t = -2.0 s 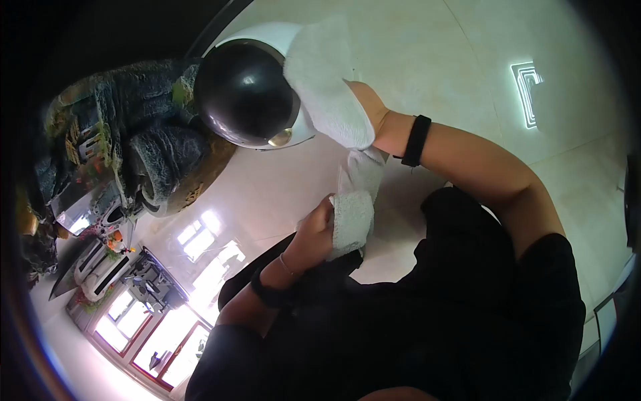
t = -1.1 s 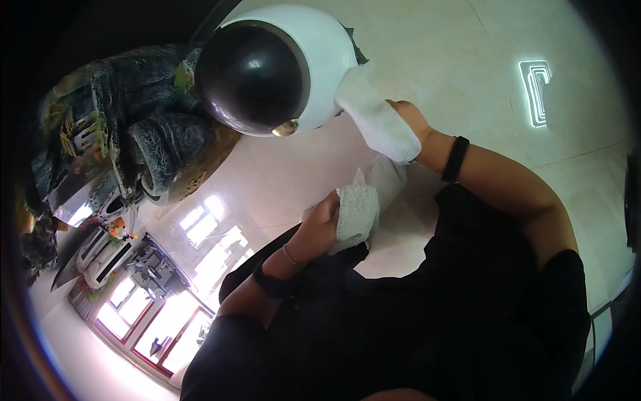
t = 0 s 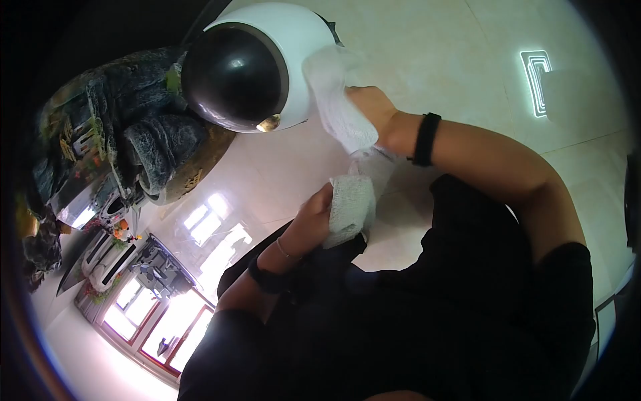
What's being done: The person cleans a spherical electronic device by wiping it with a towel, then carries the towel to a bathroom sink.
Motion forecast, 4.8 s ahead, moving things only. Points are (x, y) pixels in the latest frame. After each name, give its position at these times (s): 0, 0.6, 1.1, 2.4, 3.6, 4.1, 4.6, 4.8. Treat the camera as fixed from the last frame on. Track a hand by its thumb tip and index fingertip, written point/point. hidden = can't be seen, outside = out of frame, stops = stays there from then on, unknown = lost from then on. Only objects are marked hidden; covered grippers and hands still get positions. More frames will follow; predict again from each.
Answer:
white towel: (353, 145) (282, 138) (275, 100) (284, 97) (305, 108) (315, 111) (313, 115) (308, 112)
left hand: (353, 205)/(356, 185) (175, 163)/(168, 143) (210, 105)/(177, 85) (232, 106)/(186, 85) (239, 105)/(191, 89) stops
right hand: (341, 121)/(339, 111) (339, 82)/(330, 62) (251, 52)/(235, 36) (279, 48)/(273, 33) (321, 81)/(321, 68) (314, 105)/(318, 89) (321, 88)/(319, 86) (321, 87)/(318, 82)

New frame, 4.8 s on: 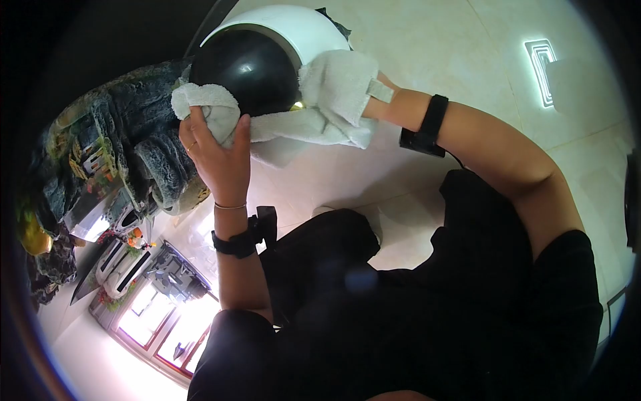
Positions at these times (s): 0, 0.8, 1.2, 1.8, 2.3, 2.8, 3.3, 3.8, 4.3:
white towel: (316, 122) (315, 112) (310, 114) (308, 113) (317, 130) (309, 116) (309, 116) stops
white spherical device with black dome: (269, 70) (269, 70) (269, 70) (271, 70) (285, 77) (278, 69) stops
left hand: (248, 118)/(196, 102) (247, 118)/(195, 104) (245, 117)/(194, 102) (241, 137)/(202, 102) (267, 153)/(229, 115) (270, 148)/(234, 109) (270, 150)/(237, 107) stops
right hand: (327, 96)/(323, 91) (360, 65)/(355, 54) (336, 83)/(330, 69) (318, 29)/(323, 23) (368, 77)/(372, 56) (326, 53)/(327, 51) (322, 36)/(324, 28) (324, 35)/(320, 22) (324, 30)/(327, 22)

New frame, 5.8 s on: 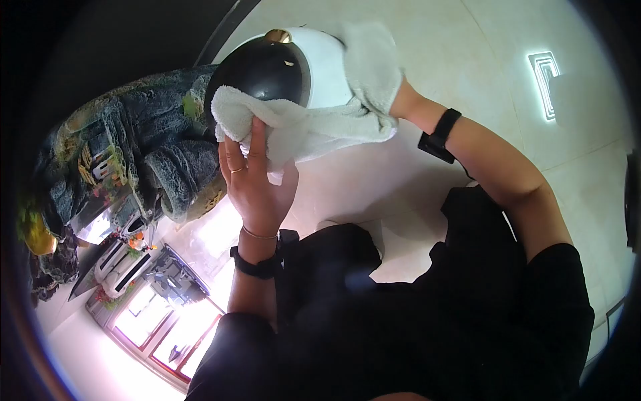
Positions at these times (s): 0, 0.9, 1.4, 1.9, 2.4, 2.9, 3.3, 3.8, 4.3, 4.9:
white towel: (320, 126) (336, 190) (317, 198) (316, 188) (313, 190) (315, 174) (336, 170) (349, 163) (358, 158) (351, 159)
white spherical device with black dome: (284, 90) (283, 96) (283, 96) (283, 96) (283, 96) (283, 97) (291, 101) stops
left hand: (283, 160)/(258, 118) (237, 213)/(255, 188) (188, 172)/(199, 160) (197, 164)/(206, 158) (189, 165)/(195, 156) (218, 143)/(215, 133) (240, 153)/(220, 142) (246, 153)/(221, 129) stops
right hand: (354, 81)/(348, 75) (379, 121)/(377, 102) (377, 193)/(368, 171) (372, 194)/(365, 174) (369, 192)/(365, 176) (336, 166)/(325, 140) (353, 110)/(340, 85) (359, 74)/(352, 64) (357, 84)/(351, 74) (360, 74)/(355, 71)

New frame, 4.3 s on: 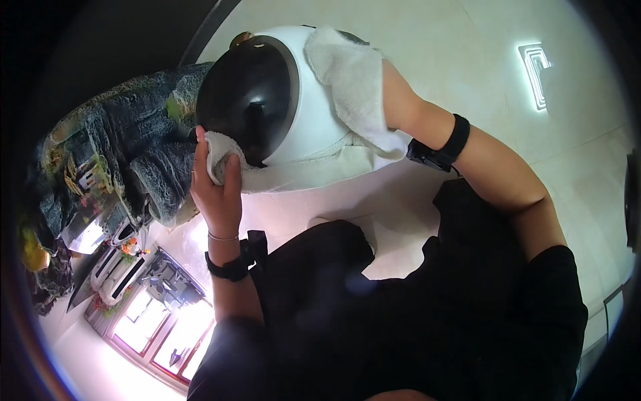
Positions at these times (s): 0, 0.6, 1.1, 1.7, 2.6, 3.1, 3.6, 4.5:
white towel: (346, 155) (339, 157) (321, 151) (326, 155) (335, 157) (326, 151) (297, 162) (305, 144)
right hand: (343, 77)/(336, 68) (346, 67)/(340, 64) (333, 147)/(320, 132) (329, 99)/(310, 67) (326, 82)/(321, 65) (308, 67)/(300, 49) (330, 178)/(312, 169) (330, 155)/(316, 141)

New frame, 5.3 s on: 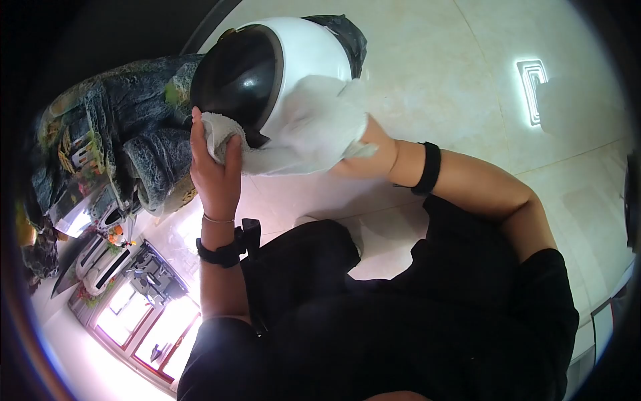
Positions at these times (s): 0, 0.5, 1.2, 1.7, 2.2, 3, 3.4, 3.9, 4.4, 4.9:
white towel: (306, 138) (317, 143) (254, 96) (299, 112) (340, 134) (318, 152) (338, 119) (283, 91) (338, 123) (333, 121)
white spherical device with black dome: (272, 83) (271, 83) (270, 78) (260, 81) (266, 82) (265, 83) (271, 78) (261, 75) stops
left hand: (235, 137)/(198, 111) (234, 136)/(197, 112) (231, 136)/(196, 109) (235, 135)/(194, 110) (253, 163)/(229, 138) (211, 159)/(191, 118) (207, 166)/(195, 122) (220, 153)/(209, 106) stops
right hand: (312, 156)/(293, 130) (332, 134)/(320, 122) (253, 117)/(221, 84) (272, 57)/(260, 32) (356, 73)/(359, 55) (327, 106)/(329, 113) (320, 50)/(310, 36) (268, 89)/(251, 54) (316, 44)/(321, 28) (325, 61)/(322, 37)

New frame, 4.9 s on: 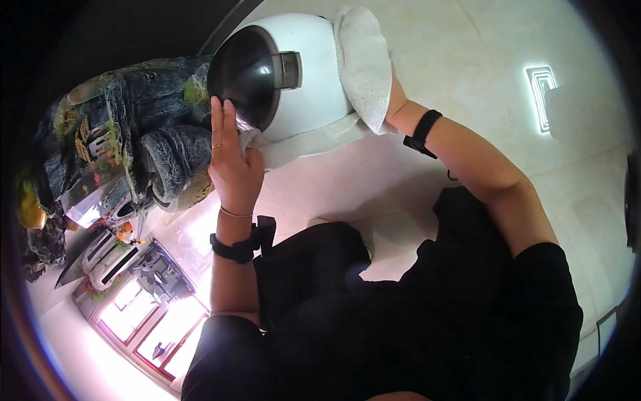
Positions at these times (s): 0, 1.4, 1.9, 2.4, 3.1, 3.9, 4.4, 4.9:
white towel: (349, 120) (350, 112) (319, 80) (347, 127) (290, 158) (315, 132) (322, 150) (285, 130)
left hand: (241, 147)/(229, 100) (240, 147)/(228, 100) (239, 148)/(228, 98) (243, 149)/(228, 101) (178, 147)/(170, 131) (257, 167)/(266, 162) (264, 164)/(259, 167) (218, 143)/(197, 109)
right hand: (341, 64)/(338, 42) (325, 48)/(319, 28) (282, 42)/(261, 24) (353, 79)/(345, 66) (291, 159)/(274, 146) (343, 109)/(342, 99) (307, 83)/(305, 53) (244, 50)/(232, 26)

